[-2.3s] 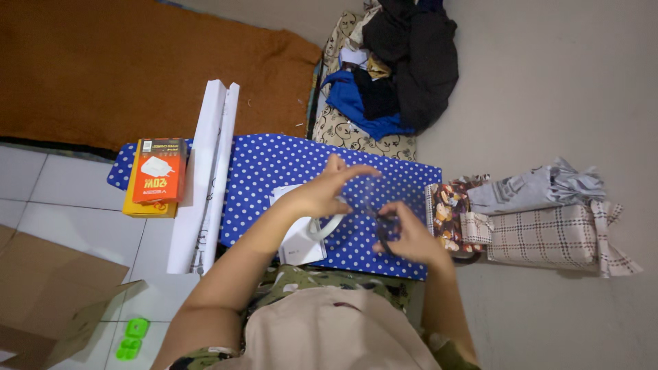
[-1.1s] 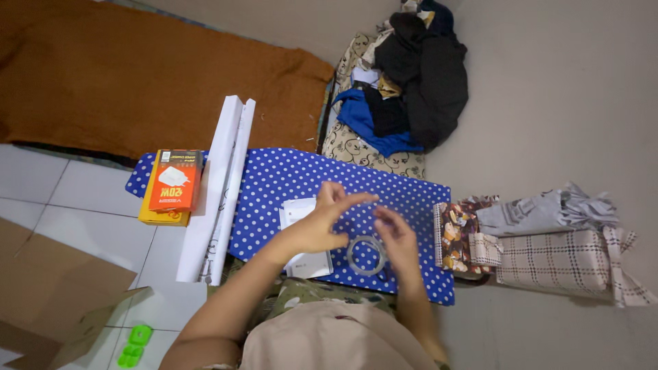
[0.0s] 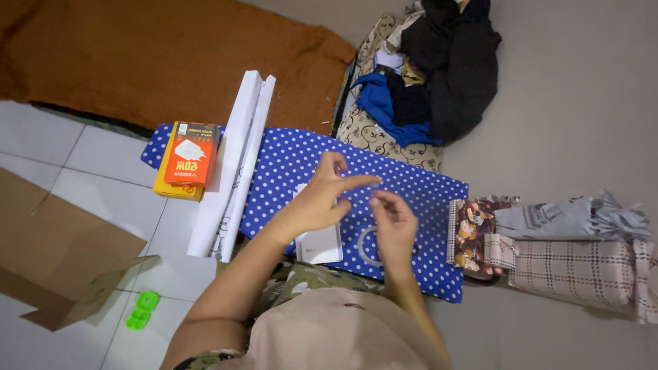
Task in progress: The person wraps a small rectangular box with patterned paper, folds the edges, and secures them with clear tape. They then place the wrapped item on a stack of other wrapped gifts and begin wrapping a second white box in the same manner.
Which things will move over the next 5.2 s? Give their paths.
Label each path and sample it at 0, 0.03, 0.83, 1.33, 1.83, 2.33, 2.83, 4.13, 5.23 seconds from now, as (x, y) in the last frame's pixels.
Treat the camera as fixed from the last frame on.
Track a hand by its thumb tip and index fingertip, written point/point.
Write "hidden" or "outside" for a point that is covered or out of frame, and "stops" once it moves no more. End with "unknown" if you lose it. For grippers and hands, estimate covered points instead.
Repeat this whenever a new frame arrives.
small white box: (319, 228) (319, 228) (320, 221) (329, 230) (340, 204) (329, 232) (330, 239) (343, 198) (348, 200)
strip of clear tape: (376, 188) (375, 187) (353, 183) (351, 195) (371, 174) (363, 182) hidden (362, 193) (366, 197)
left hand: (345, 203)/(375, 180) (345, 202)/(374, 179) (323, 209)/(298, 169) (329, 218)/(323, 191) (339, 193)/(344, 182) (348, 219)/(336, 194) (346, 231)/(330, 203) (354, 216)/(349, 191) (362, 224)/(363, 200)
right hand: (374, 203)/(376, 193) (373, 203)/(375, 192) (355, 192)/(355, 191) (354, 195)/(355, 196) (375, 190)/(377, 188) (365, 196)/(366, 194) (362, 207)/(362, 207) (363, 195)/(365, 197) (365, 200)/(368, 204)

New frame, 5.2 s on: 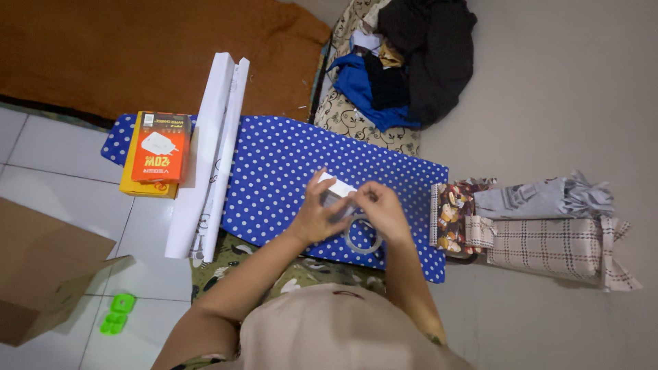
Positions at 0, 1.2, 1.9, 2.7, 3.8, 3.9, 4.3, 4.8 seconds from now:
left hand: (349, 220)/(351, 197) (348, 220)/(343, 197) (348, 223)/(345, 202) (346, 220)/(342, 199) (347, 215)/(341, 194) (347, 214)/(340, 193) (349, 214)/(342, 192) (346, 210)/(339, 188)
right hand: (352, 196)/(355, 199) (355, 197)/(363, 205) (366, 188)/(369, 193) (358, 202)/(362, 207) (350, 191)/(353, 194) (351, 192)/(356, 195) (351, 191)/(360, 193) (355, 194)/(355, 193)

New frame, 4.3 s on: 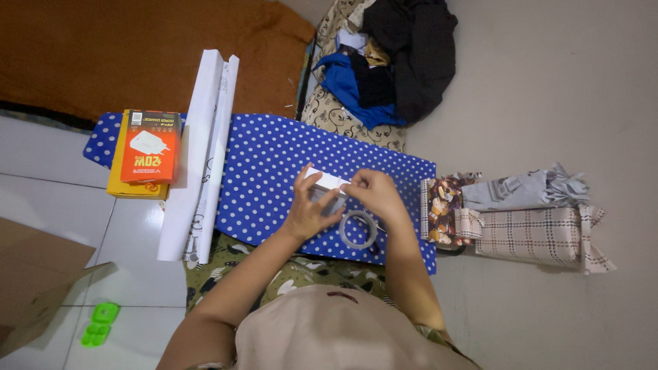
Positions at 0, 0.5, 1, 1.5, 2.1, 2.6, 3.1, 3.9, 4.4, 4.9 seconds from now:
small white box: (327, 192) (332, 189) (339, 190) (343, 194) (348, 198) (342, 206) (317, 204) (321, 205) (332, 214) (332, 214)
roll of clear tape: (358, 229) (358, 229) (358, 229) (358, 229) (358, 229) (358, 229) (358, 229) (363, 206) (363, 200) (371, 202)
left hand: (343, 211)/(336, 190) (341, 207)/(334, 186) (336, 207)/(327, 181) (334, 211)/(327, 186) (339, 215)/(324, 188) (331, 201)/(300, 158) (317, 188)/(271, 162) (295, 185)/(293, 171) (345, 205)/(349, 191) (361, 232)/(363, 215)
right hand: (345, 188)/(354, 190) (348, 191)/(348, 190) (337, 189)/(342, 192) (344, 204)/(341, 191) (355, 190)/(352, 164) (354, 200)/(369, 172) (313, 213)/(324, 183) (376, 222)/(371, 217) (383, 202)/(387, 180) (378, 192)/(380, 177)

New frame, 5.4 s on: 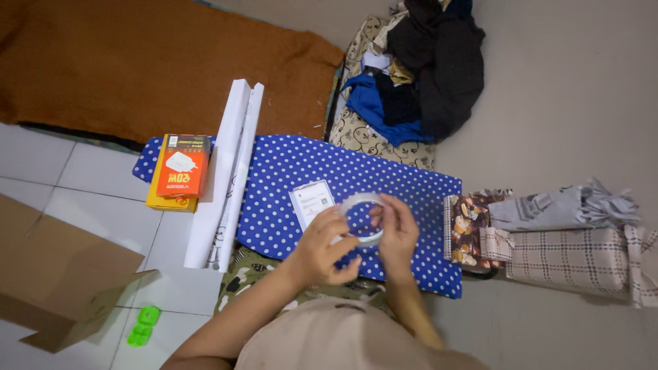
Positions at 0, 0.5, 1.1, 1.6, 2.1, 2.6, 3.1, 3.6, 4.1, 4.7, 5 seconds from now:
roll of clear tape: (363, 219) (340, 204) (368, 208) (336, 202) (341, 208) (340, 188) (334, 210) (328, 208) (330, 207) (346, 231) (344, 216)
left hand: (356, 253)/(353, 240) (352, 189)/(358, 187) (353, 218)/(363, 217) (356, 229)/(360, 208) (336, 206)/(324, 186) (323, 171)/(327, 173) (334, 189)/(337, 189) (313, 182)/(320, 185) (307, 181)/(313, 187) (344, 196)/(347, 203) (334, 179)/(333, 200)
right hand: (386, 208)/(382, 196) (372, 192)/(369, 177) (399, 196)/(388, 187) (366, 200)/(364, 184) (369, 205)/(367, 191) (358, 203)/(370, 181) (357, 211)/(361, 195) (356, 219)/(368, 208) (351, 212)/(362, 208) (353, 219)/(357, 209) (352, 220)/(358, 202)

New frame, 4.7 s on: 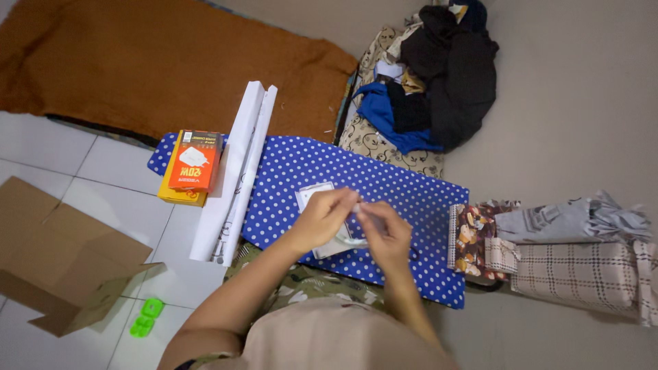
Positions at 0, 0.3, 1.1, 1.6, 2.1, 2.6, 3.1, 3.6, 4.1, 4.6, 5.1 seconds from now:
roll of clear tape: (352, 224) (348, 210) (353, 214) (358, 205) (366, 205) (369, 205) (368, 206) (371, 205) (373, 216) (383, 218) (359, 218)
left hand: (351, 193)/(353, 201) (341, 177)/(339, 197) (341, 177)/(342, 195) (344, 176)/(350, 178) (354, 199)/(362, 210) (354, 206)/(367, 216) (353, 210)/(370, 215) (353, 214)/(371, 215) (369, 216)/(369, 230) (362, 223)/(373, 232) (341, 214)/(352, 218)
right hand: (359, 217)/(363, 207) (358, 218)/(365, 200) (364, 221)/(378, 211) (364, 218)/(384, 205) (381, 203)/(381, 184) (383, 200)/(378, 183) (383, 200)/(380, 184) (378, 200)/(378, 186) (372, 213)/(376, 208) (383, 208)/(391, 208) (369, 224)/(364, 216)

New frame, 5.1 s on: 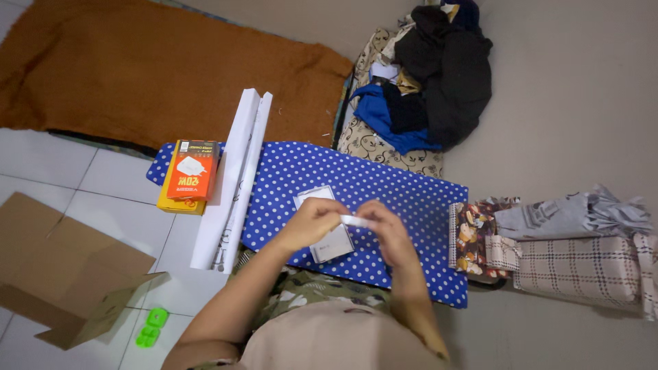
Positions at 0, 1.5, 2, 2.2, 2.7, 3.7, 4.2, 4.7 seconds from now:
roll of clear tape: (356, 222) (345, 213) (354, 217) (350, 215) (343, 209) (367, 219) (374, 221) (355, 225)
left hand: (338, 218)/(349, 221) (325, 192)/(334, 197) (356, 196)/(349, 204) (347, 184)/(341, 204) (326, 179)/(329, 187) (352, 217)/(357, 220) (357, 222)/(362, 224) (354, 222)/(360, 216)
right hand: (367, 227)/(361, 219) (374, 229)/(359, 220) (363, 218)/(348, 217) (361, 224)/(346, 220) (369, 228)/(354, 219) (378, 225)/(373, 215) (380, 227)/(377, 219) (367, 228)/(374, 216)

